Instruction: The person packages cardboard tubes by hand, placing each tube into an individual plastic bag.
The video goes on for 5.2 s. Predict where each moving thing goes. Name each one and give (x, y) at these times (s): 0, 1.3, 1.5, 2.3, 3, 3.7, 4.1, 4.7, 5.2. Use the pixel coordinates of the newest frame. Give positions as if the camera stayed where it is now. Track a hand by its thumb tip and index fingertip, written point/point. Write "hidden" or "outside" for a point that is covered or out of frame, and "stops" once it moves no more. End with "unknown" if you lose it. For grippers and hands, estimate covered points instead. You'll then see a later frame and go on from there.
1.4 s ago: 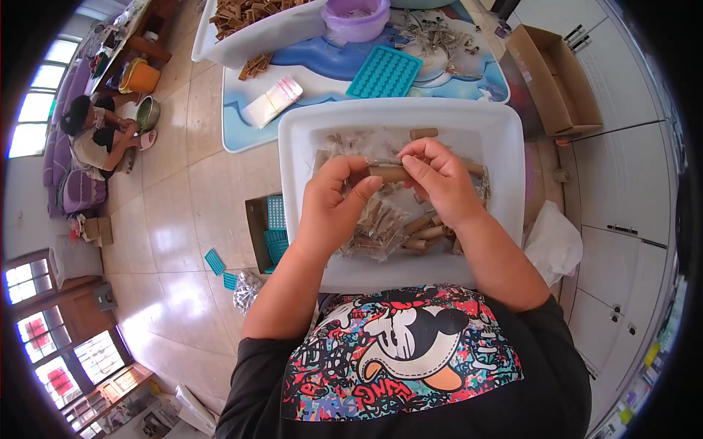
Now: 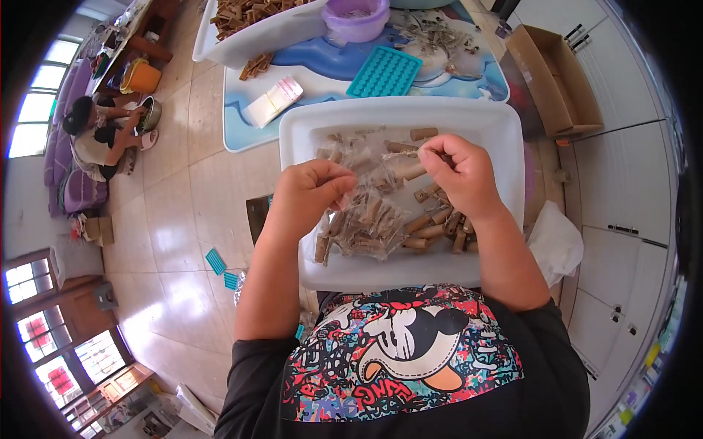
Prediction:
brown cardboard tube: (412, 171) (399, 176) (397, 189) (387, 194) (378, 199) (391, 189) (404, 205) (383, 189) (385, 193)
small clear plastic bag: (371, 179) (380, 181) (377, 202) (376, 200) (375, 194) (388, 186) (400, 202) (379, 185) (384, 191)
left hand: (350, 182)/(350, 181) (384, 195)/(382, 186) (387, 204)/(387, 201) (388, 202)/(392, 173) (370, 171)/(372, 153) (373, 173)/(378, 165) (386, 191)/(389, 182) (355, 174)/(362, 165) (357, 182)/(365, 178)
right hand: (423, 157)/(424, 157) (409, 156)/(403, 163) (406, 170)/(403, 172) (394, 185)/(394, 180) (394, 181)/(389, 174) (396, 173)/(398, 164) (402, 159)/(404, 162) (397, 166)/(395, 164) (399, 165)/(393, 168)

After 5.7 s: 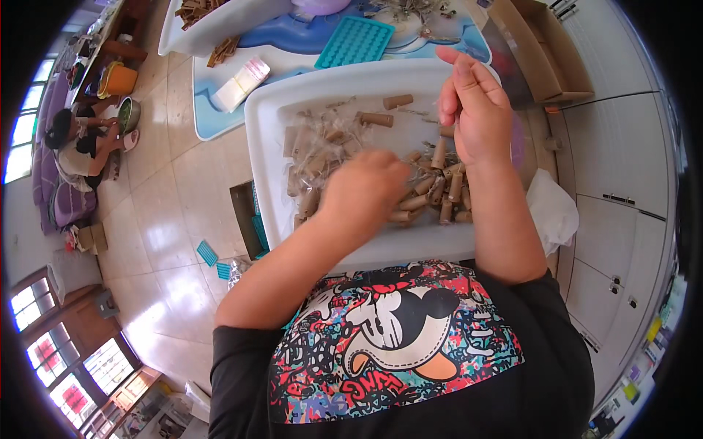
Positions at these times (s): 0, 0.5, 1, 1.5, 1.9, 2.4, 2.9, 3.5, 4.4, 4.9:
brown cardboard tube: hidden hidden (367, 155) (357, 156) (361, 137) (367, 126) (366, 127) (380, 114) (356, 152) (352, 179)
small clear plastic bag: hidden hidden hidden hidden hidden hidden (227, 107) (318, 133) (343, 166) (352, 179)
left hand: (393, 187)/(396, 170) (424, 196)/(420, 182) (371, 156)/(378, 140) (348, 129)/(358, 138) (354, 143)/(359, 122) (221, 85)/(196, 93) (214, 108)/(217, 106) (297, 140)/(298, 142) (349, 172)/(348, 157) (351, 166)/(358, 159)
right hand: (464, 63)/(439, 58) (457, 66)/(435, 68) (401, 106)/(394, 119) (383, 141)/(371, 132) (378, 131)/(370, 119) (382, 128)/(379, 116) (379, 129)/(374, 115) (393, 126)/(393, 103) (372, 150)/(361, 131) (369, 164)/(360, 150)

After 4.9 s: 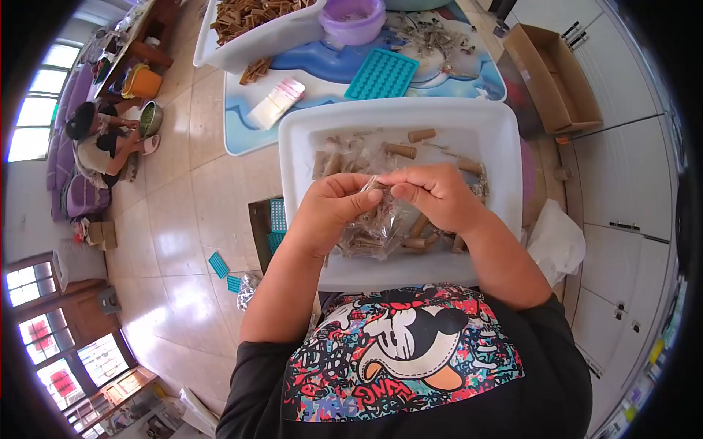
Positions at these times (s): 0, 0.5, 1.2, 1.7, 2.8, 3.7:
small clear plastic bag: (377, 205) (373, 198) (383, 208) (391, 205) (374, 197) hidden
left hand: (377, 193)/(383, 187) (368, 179)/(380, 174) (379, 194)/(386, 187) (380, 192)/(386, 184) (347, 186)/(357, 184) (449, 224)/(443, 211)
right hand: (394, 192)/(386, 179) (393, 194)/(386, 180) (420, 140)/(422, 142) (416, 144)/(415, 153) (394, 175)/(388, 173) (460, 109)/(443, 114)

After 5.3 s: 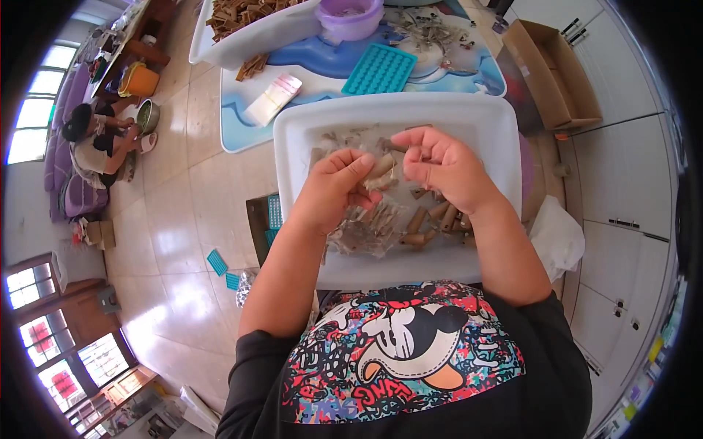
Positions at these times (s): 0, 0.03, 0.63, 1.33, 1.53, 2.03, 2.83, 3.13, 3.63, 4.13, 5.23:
brown cardboard tube: (378, 168) (375, 172) (381, 170) (392, 151) (394, 150) (391, 149) (400, 147) (390, 151) (387, 158) (383, 184) hidden
small clear plastic bag: hidden hidden hidden hidden hidden (246, 135) (350, 160) (356, 166) (364, 174) (375, 198) (390, 196)
left hand: (370, 160)/(378, 165) (369, 158)/(376, 164) (366, 152)/(381, 168) (257, 99)/(234, 103) (259, 112)/(247, 123) (237, 134)/(239, 129) (334, 167)/(332, 169) (337, 166)/(335, 168) (348, 171)/(347, 167) (378, 198)/(384, 194) (384, 181)/(391, 172)
right hand: (416, 156)/(405, 143) (409, 166)/(398, 148) (406, 169)/(395, 141) (406, 155)/(400, 142) (407, 152)/(399, 140) (405, 151)/(398, 137) (414, 157)/(414, 136) (407, 162)/(405, 140) (406, 164)/(403, 143) (402, 182)/(391, 167) (393, 168)/(395, 161)

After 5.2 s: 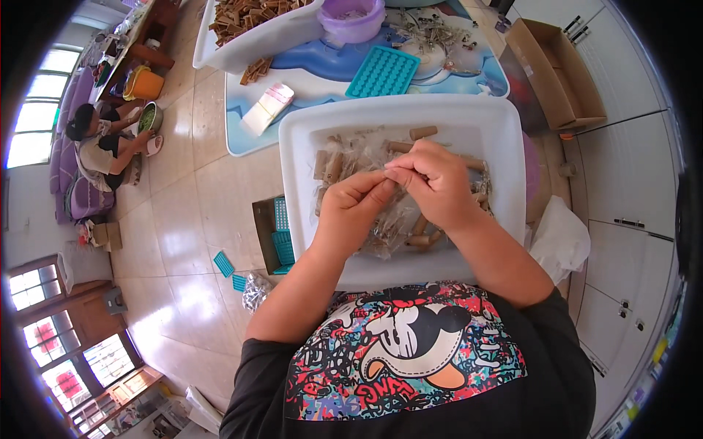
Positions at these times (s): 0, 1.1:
small clear plastic bag: (393, 199) (367, 188)
left hand: (387, 184)/(394, 175) (356, 172)/(362, 163)
right hand: (395, 171)/(397, 164) (414, 151)/(408, 153)

